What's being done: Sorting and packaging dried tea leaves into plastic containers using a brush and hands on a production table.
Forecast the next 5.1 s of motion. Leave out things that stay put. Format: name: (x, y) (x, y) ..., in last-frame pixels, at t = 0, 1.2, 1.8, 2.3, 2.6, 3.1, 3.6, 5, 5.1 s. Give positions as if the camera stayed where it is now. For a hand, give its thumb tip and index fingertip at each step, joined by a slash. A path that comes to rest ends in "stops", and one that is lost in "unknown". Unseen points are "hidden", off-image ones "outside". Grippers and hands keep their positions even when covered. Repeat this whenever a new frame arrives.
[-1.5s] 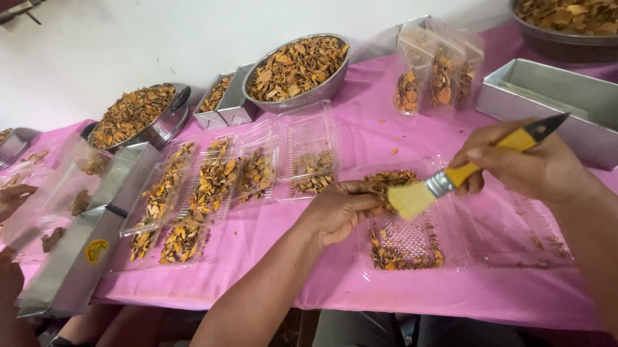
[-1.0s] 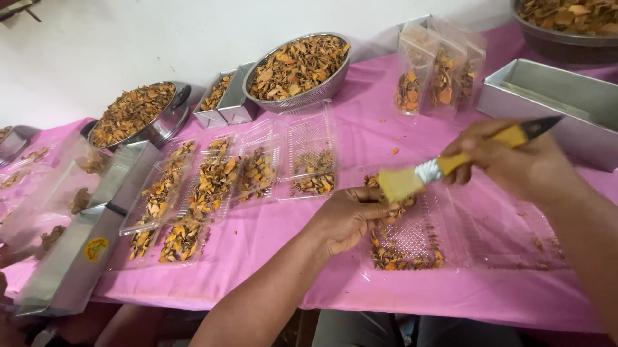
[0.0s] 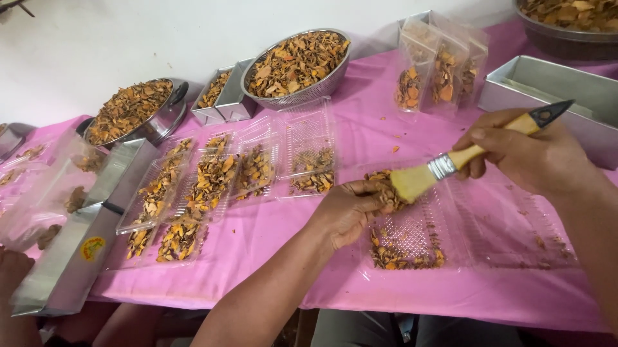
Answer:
yellow-handled paintbrush: (471, 154) (484, 135) (477, 142) (469, 142) (469, 142) (468, 143) (467, 143) (479, 150) (471, 157)
clear plastic clamshell container with dried pieces: (458, 216) (458, 216) (458, 216) (460, 201) stops
pinch of dried orange-brown pieces: (386, 196) (381, 171) hidden hidden hidden hidden hidden hidden hidden
left hand: (384, 202)/(385, 190) (381, 170)/(386, 158) (379, 188)/(389, 193) (377, 212)/(411, 192) (382, 216)/(394, 224) (369, 219)/(386, 232) (388, 213)/(429, 228) (405, 193)/(407, 177) (398, 187)/(402, 175)
right hand: (477, 137)/(457, 149) (483, 117)/(468, 136) (468, 132)/(460, 143) (466, 137)/(472, 155) (465, 137)/(472, 155) (463, 137)/(469, 156) (464, 137)/(470, 157) (483, 142)/(460, 151) (473, 149)/(453, 154)

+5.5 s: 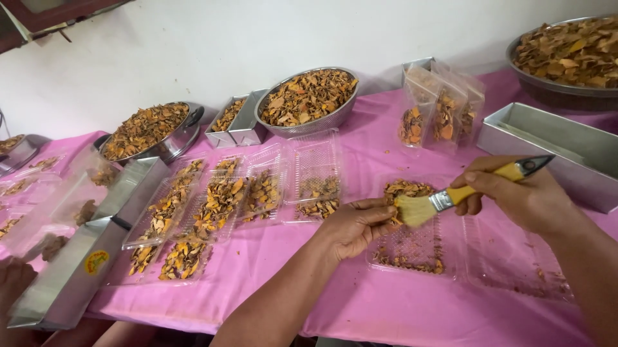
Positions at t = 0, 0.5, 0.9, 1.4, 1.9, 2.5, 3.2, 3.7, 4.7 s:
yellow-handled paintbrush: (468, 191) (471, 173) (465, 176) (468, 179) (494, 155) (485, 161) (476, 172) (471, 179) (460, 183)
pinch of dried orange-brown pieces: (395, 210) (392, 199) (394, 203) (388, 192) (408, 181) hidden hidden hidden hidden
left hand: (392, 212)/(395, 205) (390, 207)/(391, 200) (395, 209)/(396, 198) (384, 198)/(386, 187) (400, 183)/(417, 174) (394, 189)/(398, 192) (364, 279)/(374, 261) (392, 286)/(393, 260) (408, 306)/(442, 271)
right hand: (466, 178)/(451, 191) (477, 154)/(457, 168) (468, 165)/(450, 180) (474, 165)/(458, 182) (495, 138)/(489, 154) (486, 146)/(475, 158) (472, 160)/(461, 170) (466, 169)/(455, 173) (456, 173)/(450, 186)

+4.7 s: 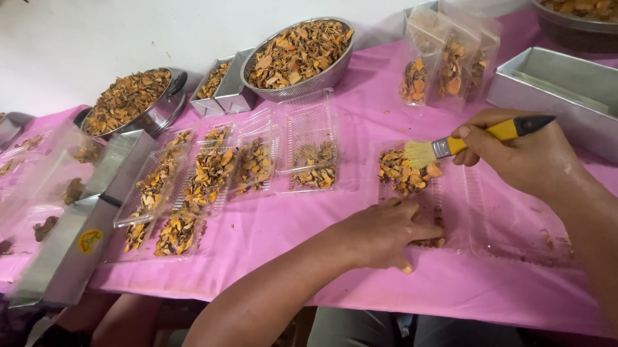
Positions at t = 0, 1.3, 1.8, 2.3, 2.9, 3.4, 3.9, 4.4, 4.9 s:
yellow-handled paintbrush: (468, 141) (467, 144) (464, 143) (464, 144) (466, 141) (485, 128) (472, 143) (459, 153) (483, 123)
clear plastic clamshell container with dried pieces: (460, 203) (460, 203) (439, 210) stops
pinch of dried orange-brown pieces: hidden hidden hidden hidden hidden (386, 230) (386, 188) (374, 175) (392, 148)
left hand: (409, 273)/(444, 236) (404, 254)/(401, 247) (383, 248)/(383, 257) (351, 231)/(384, 254) (361, 234)/(367, 236) (386, 229)/(394, 228) (385, 185)/(392, 175) (373, 164)/(376, 163) (387, 152)/(394, 145)
right hand: (463, 129)/(456, 145) (460, 135)/(453, 152) (457, 134)/(452, 150) (459, 135)/(452, 150) (460, 132)/(452, 143) (489, 113)/(469, 123) (482, 134)/(457, 136) (463, 141)/(441, 150) (483, 106)/(469, 121)

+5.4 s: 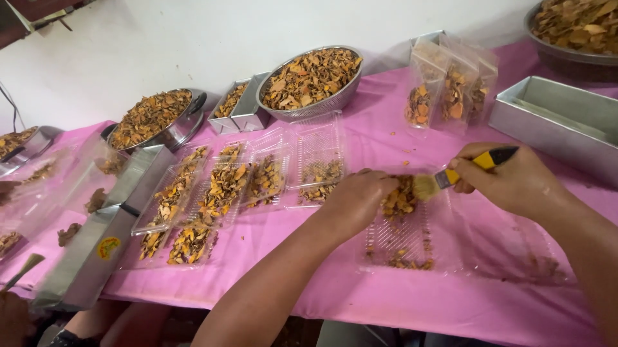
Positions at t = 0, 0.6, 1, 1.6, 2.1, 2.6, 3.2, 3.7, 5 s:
yellow-handled paintbrush: (462, 172) (464, 167) (465, 167) (484, 148) (481, 149) (482, 150) (484, 148) (491, 145) (496, 141)
clear plastic clamshell container with dried pieces: (448, 224) (459, 207) (459, 207) (459, 207) (459, 207) (459, 207) (459, 207) (458, 205) (438, 235)
left hand: (378, 197)/(394, 195) (415, 246)/(437, 244) (401, 238)/(396, 248) (394, 153)/(399, 148) (412, 212)/(405, 220) (393, 209)/(402, 218) (391, 182)/(399, 195) (378, 165)/(382, 172) (345, 268)/(371, 262)
right hand: (459, 162)/(455, 179) (463, 160)/(462, 176) (461, 160)/(459, 171) (482, 135)/(471, 147) (478, 138)/(468, 147) (477, 139)/(468, 143) (481, 137)/(471, 143) (488, 134)/(480, 140) (493, 129)/(483, 136)

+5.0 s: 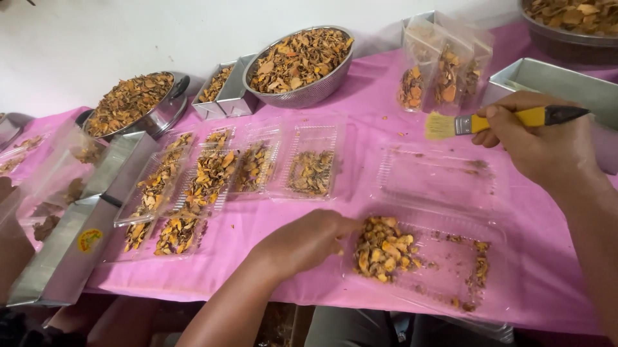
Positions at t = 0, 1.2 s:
yellow-handled paintbrush: (492, 121) (509, 117)
left hand: (340, 253)/(366, 247) (463, 289)/(482, 254)
right hand: (490, 109)/(480, 117) (504, 108)/(491, 112)

